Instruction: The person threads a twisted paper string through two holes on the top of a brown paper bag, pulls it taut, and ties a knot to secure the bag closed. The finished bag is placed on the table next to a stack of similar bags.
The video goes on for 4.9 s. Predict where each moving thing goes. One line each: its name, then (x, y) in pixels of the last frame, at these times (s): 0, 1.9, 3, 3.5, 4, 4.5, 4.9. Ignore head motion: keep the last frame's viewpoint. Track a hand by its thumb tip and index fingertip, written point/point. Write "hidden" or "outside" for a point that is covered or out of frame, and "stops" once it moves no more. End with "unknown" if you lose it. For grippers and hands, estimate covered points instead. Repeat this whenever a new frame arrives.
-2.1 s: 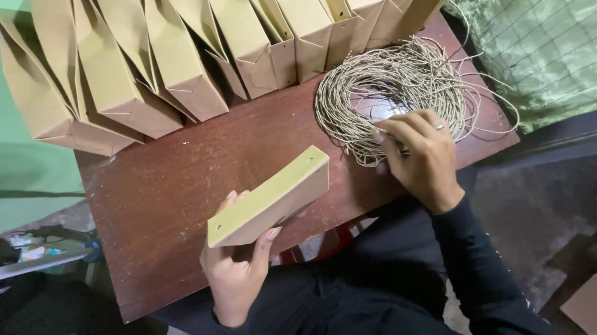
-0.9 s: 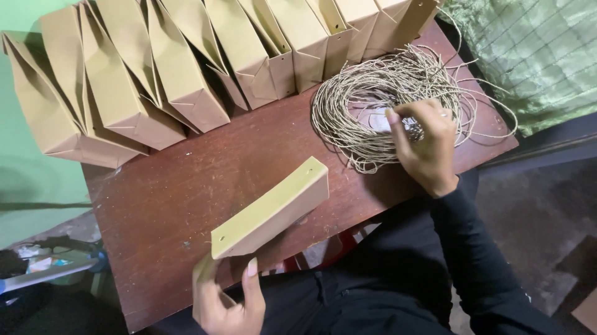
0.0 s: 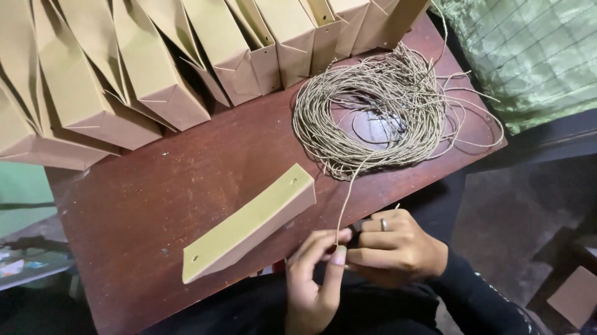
brown paper bag: (252, 226) (252, 226) (253, 224) (293, 214) (317, 216) (325, 220) (329, 220)
twisted paper string: (343, 212) (260, 277) (383, 250) (309, 269) (291, 297) (283, 283) (277, 272)
left hand: (339, 249)/(350, 238) (276, 327)/(276, 331) (229, 261)/(173, 262) (257, 252)/(233, 251) (287, 256)/(270, 259) (291, 265)/(277, 269) (292, 278)/(268, 265)
right hand: (345, 260)/(351, 254) (405, 151)/(406, 148) (371, 243)/(371, 226) (322, 247)/(329, 244) (294, 270)/(306, 268) (288, 271)/(309, 279) (297, 271)/(311, 278)

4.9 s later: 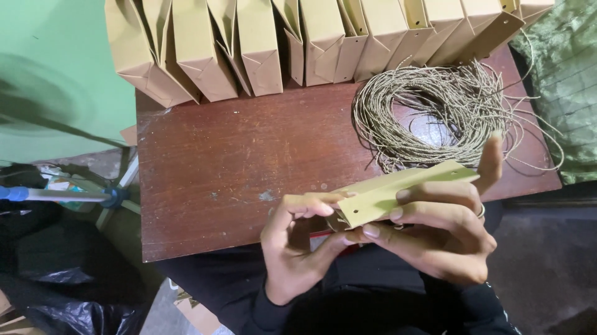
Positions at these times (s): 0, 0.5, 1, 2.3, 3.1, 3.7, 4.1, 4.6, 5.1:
brown paper bag: (396, 191) (397, 193) (388, 192) (394, 189) (266, 186) (259, 188) (296, 195) (314, 196) (314, 199)
twisted paper string: (340, 221) (345, 232) (318, 228) (272, 253) (326, 214) (351, 219) (322, 241) (331, 262) (336, 264)
left hand: (349, 232)/(330, 216) (339, 225)/(338, 228) (286, 230)/(274, 231) (355, 242)/(370, 219) (201, 200)/(210, 205) (188, 199)/(206, 192) (238, 204)/(247, 194) (268, 222)/(277, 206) (274, 229)/(282, 219)
right hand: (364, 221)/(371, 232) (344, 221)/(372, 232) (367, 227)/(376, 219) (383, 228)/(386, 225) (462, 235)/(457, 239) unknown

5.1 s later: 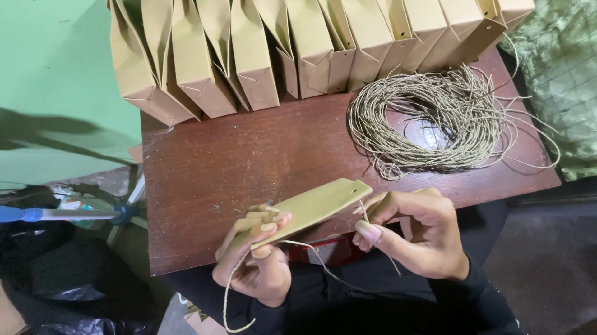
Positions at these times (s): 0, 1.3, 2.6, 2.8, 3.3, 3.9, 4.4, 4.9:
brown paper bag: (308, 208) (317, 214) (289, 226) (279, 225) (257, 221) (263, 216) (284, 204) (285, 205)
twisted paper string: (326, 270) (331, 291) (385, 227) (390, 217) (389, 202) (358, 183) (375, 192) (411, 200)
left hand: (266, 239)/(275, 229) (275, 264)/(282, 246) (364, 283)/(353, 286) (357, 265)/(353, 274) (340, 243)/(336, 256) (345, 242)/(339, 247) (362, 266)/(341, 268) (361, 267)/(336, 261)
right hand: (359, 226)/(369, 239) (382, 221)/(379, 248) (394, 208)/(389, 222) (450, 165)/(438, 176) (543, 132)/(519, 142) (557, 149)/(553, 150) (365, 252)/(363, 244) (370, 241)/(368, 237)

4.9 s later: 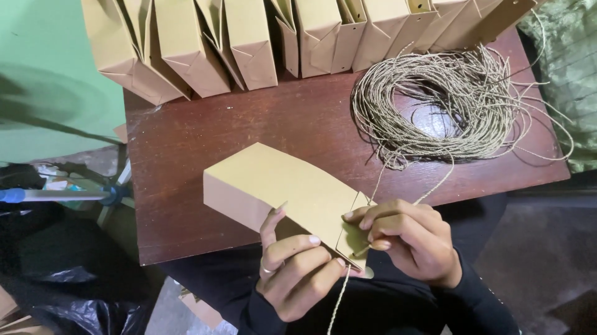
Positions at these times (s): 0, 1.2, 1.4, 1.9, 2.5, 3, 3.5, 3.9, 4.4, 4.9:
brown paper bag: (285, 197) (284, 201) (284, 201) (295, 206) (302, 211) (357, 228) (393, 218) (413, 200) (412, 202) (406, 205)
twisted paper string: (424, 195) (425, 195) (425, 192) (448, 199) (373, 218) (336, 221) (309, 252) (308, 216) (324, 210) (331, 196)
left hand: (367, 266)/(340, 260) (363, 276)/(343, 264) (364, 279)/(344, 267) (361, 288)/(336, 278) (322, 301)/(291, 289) (297, 288)/(281, 266) (305, 288)/(281, 272) (264, 263)/(243, 268) (276, 222)/(267, 205) (284, 203)/(284, 199)
right hand: (379, 240)/(374, 234) (359, 252)/(364, 245) (362, 259)/(362, 250) (374, 254)/(374, 241) (430, 261)/(453, 243) (424, 262)/(412, 223) (436, 230)/(443, 215) (472, 192)/(482, 189) (465, 204)/(478, 196) (448, 215)/(468, 202)

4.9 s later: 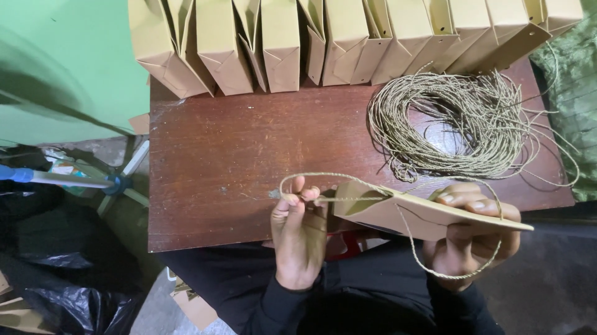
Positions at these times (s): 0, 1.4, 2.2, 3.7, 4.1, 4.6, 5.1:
brown paper bag: (420, 212) (408, 216) (407, 215) (406, 209) stops
twisted paper string: (345, 199) (315, 200) (309, 219) (308, 231) (303, 235) (288, 237) (327, 210)
left hand: (299, 202)/(299, 198) (255, 211)/(237, 217) (266, 217)/(225, 213) (182, 265)/(204, 261) (143, 280)/(163, 274) (111, 282)/(134, 278) (344, 230)/(318, 183)
right hand: (461, 223)/(480, 213) (442, 233)/(459, 218) (442, 233)/(459, 218) (437, 220)/(450, 204) (453, 203)/(466, 183) (446, 206)/(474, 184) (445, 208)/(463, 183)

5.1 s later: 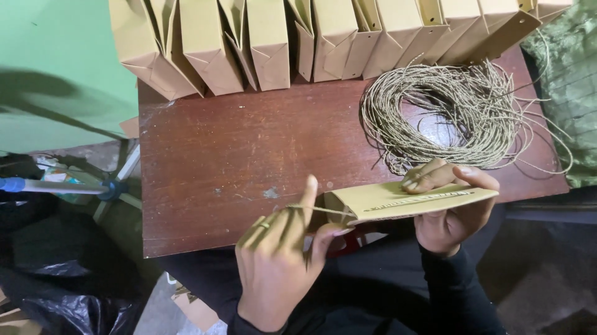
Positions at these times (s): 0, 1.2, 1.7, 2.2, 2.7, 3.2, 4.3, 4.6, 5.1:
brown paper bag: (399, 202) (400, 203) (395, 215) (393, 218) (390, 224) (386, 226) (394, 233) (399, 240) (409, 251)
twisted paper string: (322, 210) (306, 218) (303, 219) (301, 224) (310, 215) (324, 211) (372, 215) (372, 224) (380, 254)
left hand: (339, 230)/(312, 182) (332, 210)/(337, 229) (330, 222)/(323, 236) (332, 230)/(325, 243) (341, 233)/(332, 236) (343, 246)/(327, 243) (359, 270)/(367, 264) (361, 275)/(368, 270) (367, 280)/(373, 273)
right hand: (441, 202)/(458, 177) (462, 231)/(452, 204) (433, 265)/(448, 224) (420, 263)/(419, 230) (426, 263)/(405, 248) (418, 274)/(404, 255) (477, 314)/(412, 258) (446, 232)/(415, 227) (383, 261)/(358, 251)

